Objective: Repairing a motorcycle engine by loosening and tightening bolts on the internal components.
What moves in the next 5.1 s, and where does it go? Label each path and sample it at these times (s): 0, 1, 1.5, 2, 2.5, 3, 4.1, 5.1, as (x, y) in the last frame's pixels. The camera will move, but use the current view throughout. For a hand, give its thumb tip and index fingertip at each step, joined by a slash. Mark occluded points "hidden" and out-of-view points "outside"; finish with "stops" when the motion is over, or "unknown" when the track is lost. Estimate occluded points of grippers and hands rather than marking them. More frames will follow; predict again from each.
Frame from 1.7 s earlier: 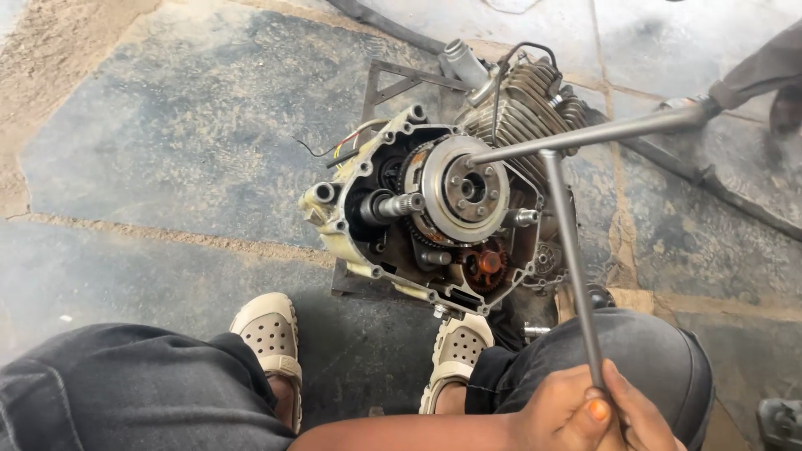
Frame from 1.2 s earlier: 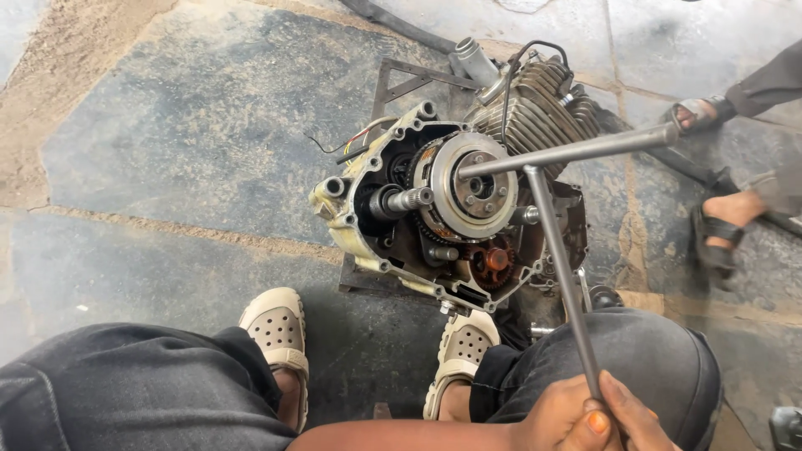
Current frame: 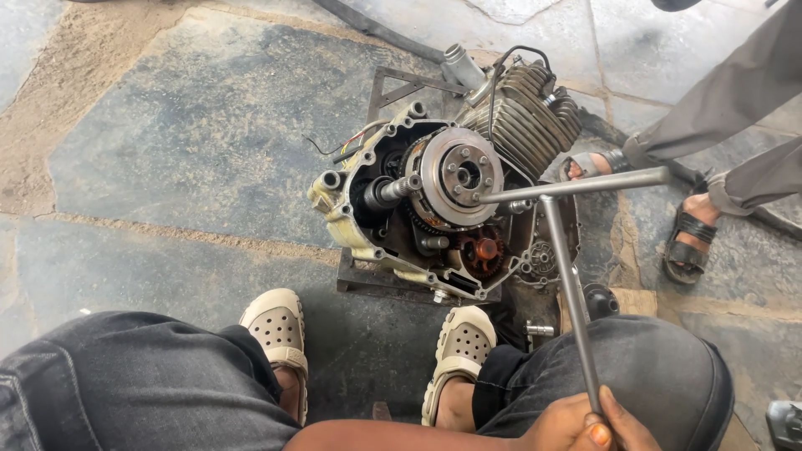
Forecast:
T-handle socket wrench: (566, 276) (597, 272) (582, 250) (554, 263) (551, 276) (571, 278) (598, 254) (581, 248)
left hand: (603, 429)/(602, 441) (611, 430)/(615, 444) (605, 409)/(615, 419) (603, 429)/(622, 426) (609, 436)/(629, 436) (612, 438)/(618, 440) (615, 415)/(625, 426) (603, 415)/(618, 425)
right hand: (611, 406)/(589, 405) (618, 427)/(605, 406) (595, 388)/(604, 380) (608, 421)/(612, 392) (599, 432)/(605, 401) (607, 441)/(613, 409) unknown

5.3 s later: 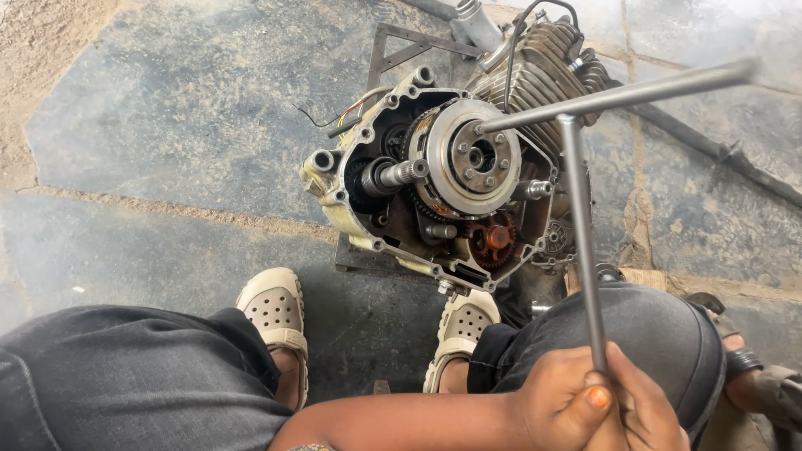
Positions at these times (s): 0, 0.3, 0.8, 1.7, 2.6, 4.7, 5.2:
T-handle socket wrench: (580, 217) (578, 218) (598, 229) (593, 225) (563, 278) hidden hidden
double-ended ring spanner: hidden hidden hidden hidden hidden (668, 315) (686, 265)
left hand: (601, 393)/(619, 398) (601, 390)/(620, 395) (609, 413)/(622, 405) (610, 410)/(622, 401) (640, 432)/(644, 419) unknown
right hand: (595, 385)/(611, 350) (609, 364)/(619, 353) (631, 370)/(626, 360) (631, 367)/(638, 364) (617, 429)/(625, 401) (610, 319)/(622, 322) unknown

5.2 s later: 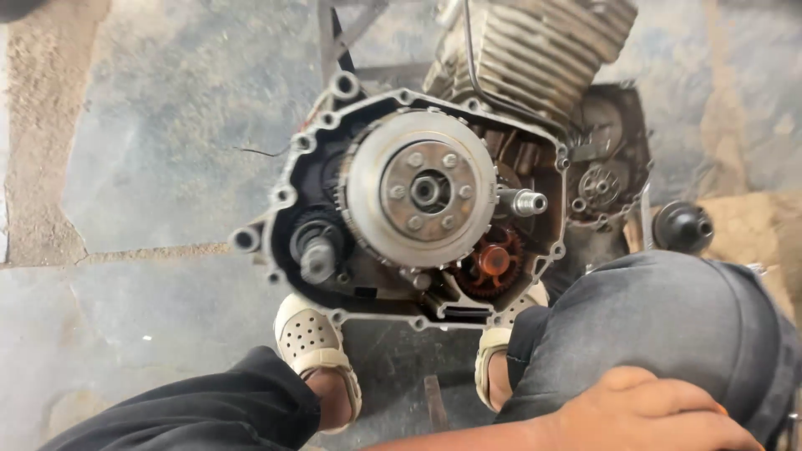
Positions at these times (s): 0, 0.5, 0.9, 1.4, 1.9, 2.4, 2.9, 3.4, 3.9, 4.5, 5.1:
double-ended ring spanner: (727, 207) (719, 104) (592, 39) (520, 178) (520, 166) (427, 22) (523, 208) (494, 255) (522, 222) (498, 97) (389, 17)

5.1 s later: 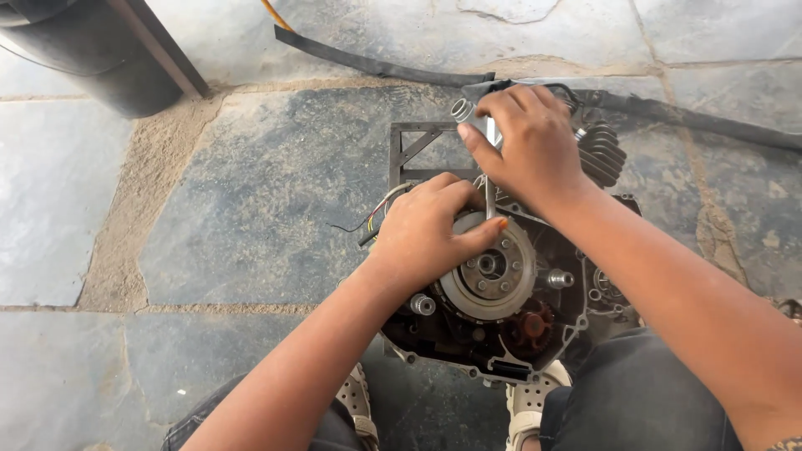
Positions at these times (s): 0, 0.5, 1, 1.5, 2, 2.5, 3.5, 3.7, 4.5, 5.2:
double-ended ring spanner: (491, 160) (506, 154) (617, 139) (599, 175) (576, 170) (569, 163) (557, 161) (550, 160) (456, 106) (458, 252)
left hand: (501, 229)/(475, 210) (504, 230)/(482, 206) (473, 247)/(481, 235) (478, 238)/(485, 226) (485, 238)/(484, 223) (488, 249)/(481, 224) (485, 264)/(481, 240) (476, 252)/(483, 235) (429, 160)/(413, 140) (488, 373)/(472, 336)
right hand: (461, 134)/(479, 126) (514, 118)/(519, 123) (672, 93)/(653, 122) (607, 169)/(621, 117) (580, 157)/(592, 154) (566, 159)/(579, 158) (568, 109)/(606, 84) (584, 121)/(601, 120) (457, 150)/(448, 152) (459, 222)/(437, 203)

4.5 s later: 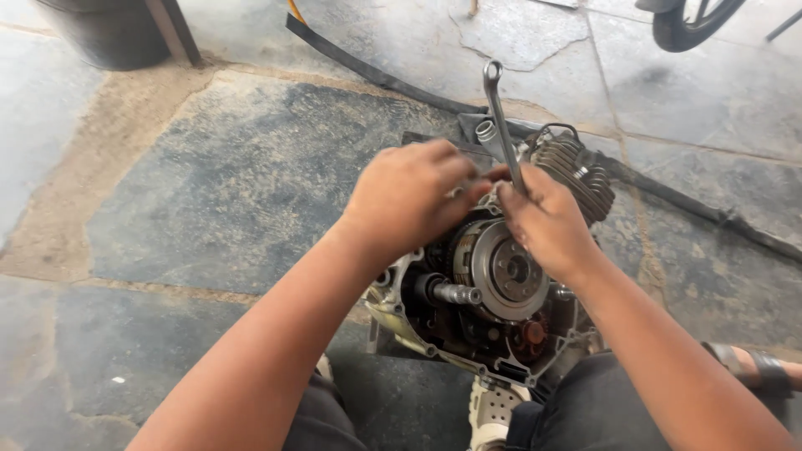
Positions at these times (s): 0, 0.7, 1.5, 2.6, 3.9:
double-ended ring spanner: (508, 148) (499, 277) (538, 250) (476, 335) (474, 341)
left hand: (484, 191)/(467, 171) (534, 391)/(514, 356) (547, 316)/(539, 336) (474, 212)/(454, 209) (480, 258)/(524, 238)
right hand: (503, 186)/(491, 186) (492, 251)/(475, 230) (564, 250)/(540, 239) (483, 336)/(470, 334) (485, 327)/(469, 323)

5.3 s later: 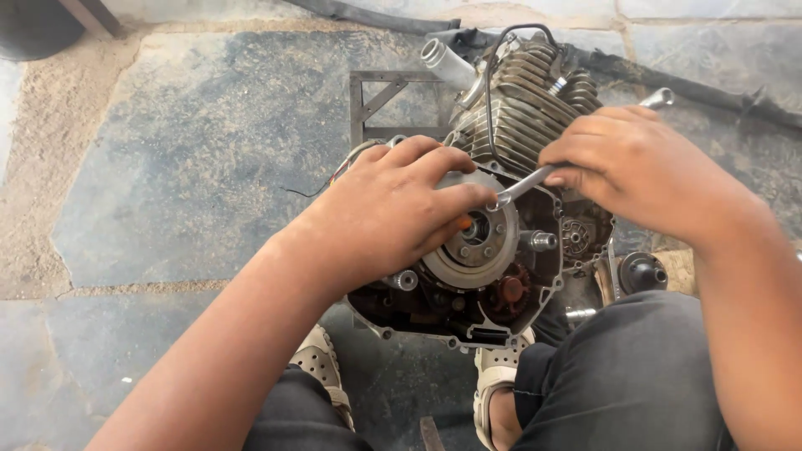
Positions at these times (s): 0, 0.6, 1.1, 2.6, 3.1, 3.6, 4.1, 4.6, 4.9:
double-ended ring spanner: (576, 152) (504, 350) (482, 346) (655, 195) (579, 301) (510, 356) (557, 349) (626, 253) (542, 365)
left hand: (462, 228)/(492, 192) (465, 222)/(487, 154) (472, 220)/(486, 167) (478, 222)/(484, 174) (472, 224)/(477, 177) (470, 229)/(476, 181) (469, 226)/(474, 180) (469, 222)/(471, 179) (466, 218)/(472, 175)
right hand: (556, 185)/(555, 160) (515, 302)/(499, 314) (509, 304)/(485, 316) (611, 202)/(624, 210) (598, 246)/(571, 274) (531, 297)/(504, 321) (544, 283)/(532, 313) (620, 241)/(603, 252) (539, 315)/(518, 343)

